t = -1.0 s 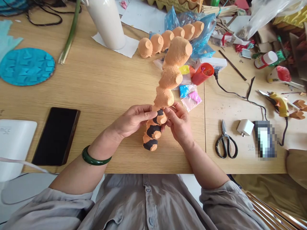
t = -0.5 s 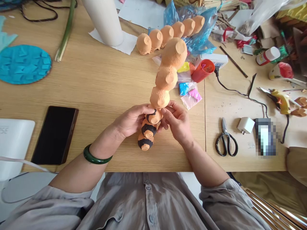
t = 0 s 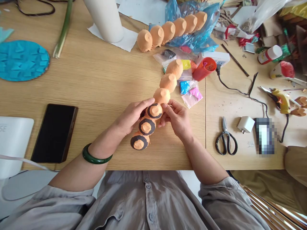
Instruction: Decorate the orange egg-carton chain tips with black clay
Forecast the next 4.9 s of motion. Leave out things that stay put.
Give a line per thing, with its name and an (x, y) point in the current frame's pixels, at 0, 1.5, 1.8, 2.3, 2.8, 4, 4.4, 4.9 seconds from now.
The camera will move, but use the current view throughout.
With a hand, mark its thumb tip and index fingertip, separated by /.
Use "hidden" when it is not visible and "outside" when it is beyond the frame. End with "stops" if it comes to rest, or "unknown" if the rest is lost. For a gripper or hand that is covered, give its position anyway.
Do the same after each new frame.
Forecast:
left hand: (158, 99)/(153, 114) (161, 103)/(157, 106) (166, 104)/(159, 106) (161, 100)/(158, 104) (162, 105)/(163, 104) (154, 88)/(143, 104) (153, 96)/(153, 99) (153, 100)/(153, 97)
right hand: (160, 102)/(161, 106) (160, 109)/(156, 105) (159, 110)/(156, 108) (160, 109)/(157, 108) (162, 107)/(159, 110) (167, 96)/(164, 108) (166, 97)/(163, 109) (163, 100)/(162, 109)

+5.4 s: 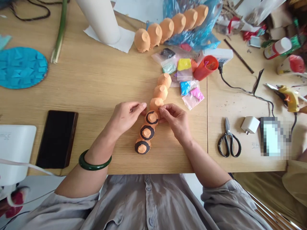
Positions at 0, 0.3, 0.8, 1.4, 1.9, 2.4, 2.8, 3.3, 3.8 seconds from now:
orange egg-carton chain with black clay rings: (154, 111) (155, 109) (158, 102) (156, 104) (155, 103) (156, 104) stops
left hand: (149, 104)/(145, 113) (158, 112)/(153, 110) (160, 116)/(154, 107) (161, 114)/(153, 110) (156, 114)/(153, 110) (158, 112)/(152, 118) (160, 118)/(157, 118) (161, 116)/(155, 119) (162, 124)/(159, 115)
right hand: (157, 106)/(160, 111) (158, 105)/(160, 110) (158, 110)/(159, 114) (156, 115)/(153, 116) (158, 106)/(156, 111) (157, 110)/(160, 113) (157, 110)/(159, 113) (157, 109)/(160, 114) (159, 108)/(161, 113)

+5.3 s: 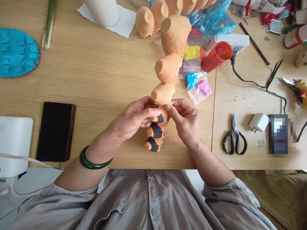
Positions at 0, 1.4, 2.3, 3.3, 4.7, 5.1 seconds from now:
orange egg-carton chain with black clay rings: (163, 95) (164, 94) (158, 96) (153, 100) (162, 100) (162, 99)
left hand: (164, 115)/(160, 108) (163, 112)/(163, 102) (166, 120)/(160, 110) (169, 118)/(156, 117) (165, 104)/(158, 101) (158, 102)/(156, 98)
right hand: (164, 105)/(166, 107) (167, 99)/(164, 97) (164, 103)/(162, 99) (161, 105)/(160, 100) (165, 98)/(166, 101) (164, 98)/(166, 100)

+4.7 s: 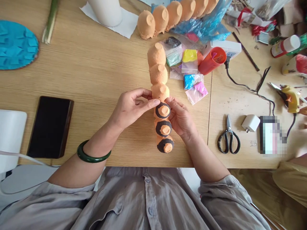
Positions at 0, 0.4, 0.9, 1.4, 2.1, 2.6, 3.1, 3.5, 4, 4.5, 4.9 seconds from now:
orange egg-carton chain with black clay rings: (161, 98) (161, 98) (161, 100) (165, 100) (165, 93) (165, 94) (164, 93) (162, 94) (161, 93) (155, 94) (161, 90)
left hand: (164, 101)/(157, 99) (157, 100)/(155, 97) (164, 99)/(157, 99) (156, 93)/(154, 102) (175, 110)/(165, 109) (171, 111)/(164, 109) (171, 111)/(162, 111) (172, 112)/(158, 116) (169, 111)/(159, 116) (170, 118)/(159, 115) (166, 106)/(152, 115)
right hand: (164, 95)/(165, 100) (164, 96)/(165, 98) (163, 94)/(164, 100) (168, 89)/(165, 98) (168, 92)/(168, 97) (170, 92)/(167, 98) (168, 94)/(167, 96) (168, 97)/(166, 97) (169, 98)/(168, 97) (165, 102)/(162, 101) (168, 98)/(165, 98)

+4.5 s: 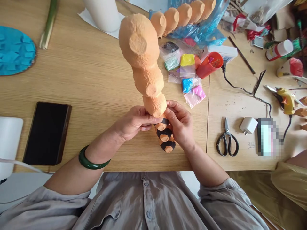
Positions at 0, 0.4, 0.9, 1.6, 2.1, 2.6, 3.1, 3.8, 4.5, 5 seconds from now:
orange egg-carton chain with black clay rings: (153, 99) (159, 95) (157, 98) (156, 96) (153, 97) (153, 96) (151, 97) (151, 96) (150, 91) (155, 91)
left hand: (168, 123)/(158, 120) (165, 112)/(151, 120) (166, 119)/(158, 121) (162, 112)/(156, 115) (163, 119)/(157, 117) (160, 116)/(155, 115) (161, 115)/(160, 111) (163, 112)/(155, 112) (158, 105)/(150, 110) (161, 103)/(155, 110)
right hand: (163, 107)/(160, 105) (167, 104)/(164, 102) (165, 105)/(163, 103) (166, 105)/(164, 101) (165, 109)/(161, 103) (165, 107)/(160, 101) (163, 111)/(158, 103) (164, 107)/(159, 98) (160, 105)/(160, 113) (167, 100)/(161, 108)

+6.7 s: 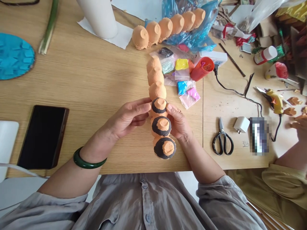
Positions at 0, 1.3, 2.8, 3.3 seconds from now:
orange egg-carton chain with black clay rings: (159, 103) (155, 98) (157, 101) (157, 95)
left hand: (157, 105)/(155, 106) (155, 102)/(155, 97) unknown
right hand: (166, 104)/(161, 111) (162, 105)/(160, 111) (159, 108)/(158, 111) (156, 109)/(154, 113)

